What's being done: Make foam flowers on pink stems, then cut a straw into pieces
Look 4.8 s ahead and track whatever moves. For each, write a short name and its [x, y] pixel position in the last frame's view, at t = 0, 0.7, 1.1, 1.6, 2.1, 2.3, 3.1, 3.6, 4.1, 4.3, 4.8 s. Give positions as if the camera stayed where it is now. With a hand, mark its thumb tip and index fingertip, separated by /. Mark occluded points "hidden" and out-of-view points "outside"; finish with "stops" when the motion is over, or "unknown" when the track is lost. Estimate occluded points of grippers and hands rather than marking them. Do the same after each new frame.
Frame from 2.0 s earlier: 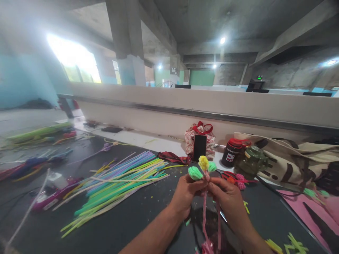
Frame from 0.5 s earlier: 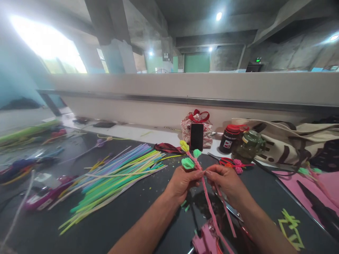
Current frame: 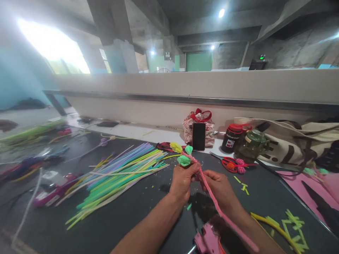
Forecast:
pink-stemmed pipe cleaner flower with yellow and green buds: [200, 171] [206, 165] [211, 184] [207, 188] [207, 186] [205, 185] [202, 187] [203, 181] [201, 176] [202, 179] [207, 189]
left hand: [201, 164]/[197, 166] [192, 158]/[197, 160] [214, 185]/[212, 185] [208, 194]/[209, 188] [212, 189]/[208, 187] [212, 186]/[207, 187] [208, 185]/[208, 186] [206, 183]/[208, 183] [202, 176]/[201, 179] [202, 179]/[200, 181] [206, 192]/[210, 195]
right hand: [199, 173]/[199, 184] [214, 166]/[211, 169] [216, 181]/[217, 186] [212, 183]/[214, 189] [209, 181]/[216, 188] [208, 179]/[216, 187] [209, 181]/[218, 192] [208, 178]/[214, 187] [210, 179]/[210, 184] [209, 178]/[209, 181] [211, 185]/[214, 194]

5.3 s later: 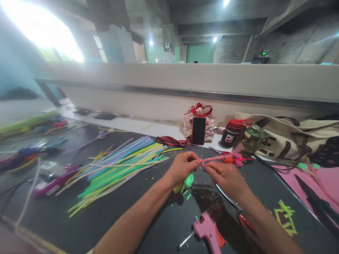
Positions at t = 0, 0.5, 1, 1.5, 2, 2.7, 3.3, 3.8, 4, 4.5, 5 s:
pink-stemmed pipe cleaner flower with yellow and green buds: [200, 162] [205, 172] [207, 171] [206, 174] [203, 163] [209, 184] [202, 165] [208, 171] [206, 172] [206, 182] [200, 162]
left hand: [202, 164]/[200, 166] [203, 173]/[204, 175] [203, 173]/[204, 176] [206, 178]/[204, 180] [204, 164]/[201, 168] [208, 185]/[211, 188] [197, 167]/[199, 170] [203, 173]/[206, 173] [205, 174]/[204, 176] [205, 184]/[204, 185] [201, 163]/[201, 166]
right hand: [206, 168]/[205, 176] [209, 167]/[209, 173] [209, 167]/[208, 173] [210, 174]/[211, 181] [206, 170]/[203, 179] [213, 179]/[214, 187] [208, 167]/[206, 171] [209, 169]/[211, 176] [209, 170]/[211, 177] [211, 179]/[214, 186] [203, 167]/[202, 170]

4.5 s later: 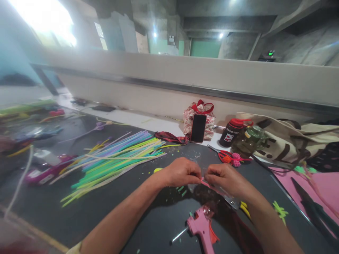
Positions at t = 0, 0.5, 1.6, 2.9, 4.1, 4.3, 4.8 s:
pink-stemmed pipe cleaner flower with yellow and green buds: [202, 180] [198, 160] [198, 158] [199, 163] [203, 167] [204, 171] [207, 176]
left hand: [201, 182]/[201, 184] [199, 161]/[199, 164] [198, 159]/[197, 163] [198, 163]/[198, 166] [202, 171]/[201, 175] [203, 175]/[204, 176] [205, 176]/[206, 177]
right hand: [208, 178]/[211, 185] [201, 165]/[199, 168] [203, 167]/[200, 169] [206, 168]/[203, 170] [207, 165]/[205, 169] [208, 168]/[208, 174] [208, 174]/[210, 180]

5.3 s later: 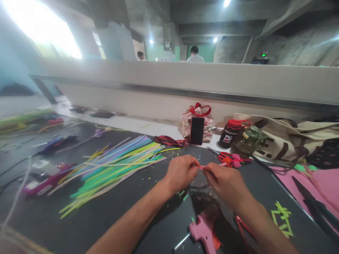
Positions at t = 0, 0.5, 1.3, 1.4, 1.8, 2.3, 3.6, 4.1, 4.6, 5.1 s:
pink-stemmed pipe cleaner flower with yellow and green buds: [200, 167] [209, 174] [205, 171] [206, 171] [207, 172] [196, 162] [179, 186] [181, 188] [206, 176] [205, 171]
left hand: [195, 168]/[200, 169] [205, 173]/[206, 176] [199, 171]/[205, 173] [202, 172]/[206, 174] [204, 172]/[208, 173] [194, 161]/[194, 164] [200, 160]/[199, 164] [203, 166]/[200, 168] [207, 177]/[210, 182] [209, 171]/[211, 171]
right hand: [206, 171]/[204, 174] [210, 172]/[212, 179] [208, 167]/[209, 173] [209, 167]/[211, 175] [208, 171]/[211, 178] [200, 165]/[200, 173] [212, 159]/[208, 161] [211, 166]/[204, 164] [211, 177]/[213, 182] [209, 166]/[213, 176]

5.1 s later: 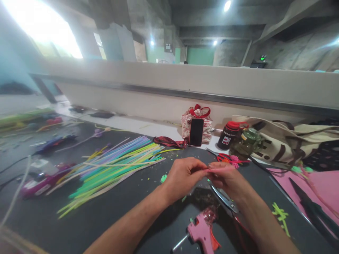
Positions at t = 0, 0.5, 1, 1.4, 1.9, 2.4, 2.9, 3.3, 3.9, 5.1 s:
pink-stemmed pipe cleaner flower with yellow and green buds: [204, 171] [175, 188] [204, 174] [168, 179] [176, 190] [199, 173] [188, 168] [186, 166] [211, 170] [213, 165]
left hand: [208, 172]/[209, 172] [202, 169]/[199, 172] [202, 174]/[205, 178] [203, 174]/[207, 176] [205, 173]/[202, 176] [202, 174]/[204, 172] [186, 158]/[192, 163] [192, 163]/[198, 171] [209, 180]/[210, 177] [209, 170]/[211, 154]
right hand: [207, 167]/[211, 177] [210, 171]/[204, 164] [208, 172]/[210, 179] [208, 170]/[212, 177] [208, 171]/[203, 170] [207, 173]/[211, 181] [204, 182]/[201, 185] [198, 185]/[194, 188] [210, 164]/[209, 169] [211, 166]/[207, 169]

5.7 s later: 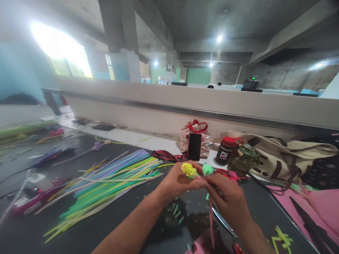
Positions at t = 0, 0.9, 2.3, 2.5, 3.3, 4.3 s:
pink-stemmed pipe cleaner flower with yellow and green buds: [207, 183] [213, 183] [219, 184] [220, 182] [217, 186] [200, 185]
left hand: [207, 184]/[205, 177] [212, 192]/[214, 187] [228, 210]/[228, 213] [226, 206]/[226, 207] [220, 195]/[218, 196] [198, 180]/[199, 164]
right hand: [207, 185]/[205, 187] [212, 181]/[210, 182] unknown

